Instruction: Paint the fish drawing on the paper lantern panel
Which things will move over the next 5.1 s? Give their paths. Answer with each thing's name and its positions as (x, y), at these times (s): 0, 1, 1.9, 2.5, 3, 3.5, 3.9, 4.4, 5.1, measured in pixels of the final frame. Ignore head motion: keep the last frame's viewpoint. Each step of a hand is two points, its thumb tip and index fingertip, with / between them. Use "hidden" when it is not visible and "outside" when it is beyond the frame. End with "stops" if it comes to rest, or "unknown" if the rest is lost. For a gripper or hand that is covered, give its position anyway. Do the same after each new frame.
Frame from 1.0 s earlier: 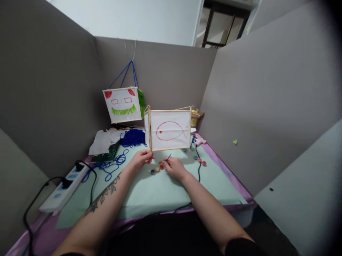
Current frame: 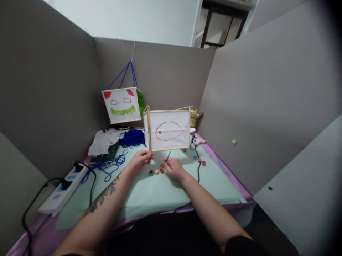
blue paintbrush: (167, 159) (167, 159) (167, 158) (187, 152) (174, 141) stops
right hand: (163, 162)/(161, 167) (163, 162)/(161, 166) (163, 161)/(161, 167) (177, 149)/(173, 150) (170, 140)/(168, 138) stops

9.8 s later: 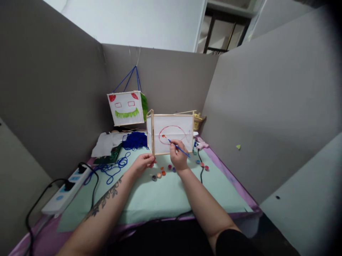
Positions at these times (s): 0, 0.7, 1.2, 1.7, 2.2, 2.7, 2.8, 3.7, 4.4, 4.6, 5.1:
blue paintbrush: (177, 146) (183, 147) (172, 161) (166, 166) (168, 163) (171, 160) (170, 160) (167, 165) (167, 163) (167, 164) (184, 146)
right hand: (173, 145)/(170, 142) (179, 145)/(176, 144) (167, 164)/(167, 168) (164, 168)/(163, 170) (165, 166)/(164, 170) (166, 163)/(165, 167) (166, 163)/(166, 167) (163, 170)/(163, 173) (163, 169)/(161, 171) (162, 168)/(161, 171) (177, 146)/(174, 145)

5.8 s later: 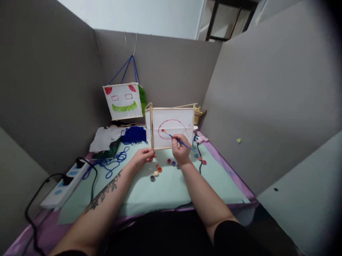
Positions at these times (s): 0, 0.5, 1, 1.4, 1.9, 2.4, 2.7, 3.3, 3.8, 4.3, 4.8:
blue paintbrush: (178, 140) (178, 142) (178, 142) (178, 141) (178, 141) (186, 136) (186, 131) (171, 116) (167, 116) stops
right hand: (175, 140)/(172, 138) (174, 140)/(171, 138) (174, 140)/(171, 139) (174, 140)/(170, 138) (174, 139)/(171, 138) (181, 134)/(180, 134) (180, 129)/(179, 130) (167, 121)/(167, 119) (164, 122)/(163, 120) stops

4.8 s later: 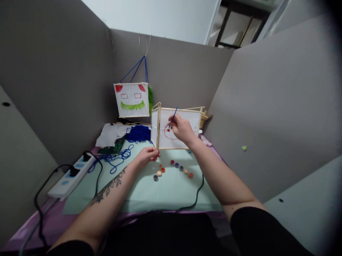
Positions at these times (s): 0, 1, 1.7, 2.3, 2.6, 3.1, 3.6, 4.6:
blue paintbrush: (173, 118) (174, 118) (176, 118) (178, 119) (180, 121) (200, 134) (176, 159) (167, 162)
right hand: (172, 124)/(168, 120) (172, 124)/(169, 122) (171, 122)/(173, 123) (172, 122)/(174, 125) (173, 123)/(175, 127) (194, 129)/(191, 133) (171, 160)/(169, 164) (163, 165)/(163, 168)

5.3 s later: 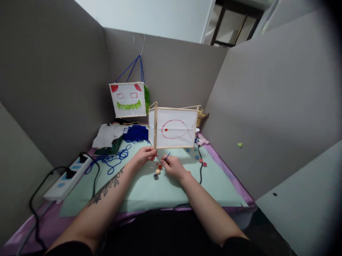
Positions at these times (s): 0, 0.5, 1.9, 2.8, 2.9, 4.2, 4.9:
blue paintbrush: (166, 159) (189, 152) (181, 143) stops
right hand: (162, 161)/(160, 164) (179, 148)/(175, 149) (174, 139)/(172, 136) stops

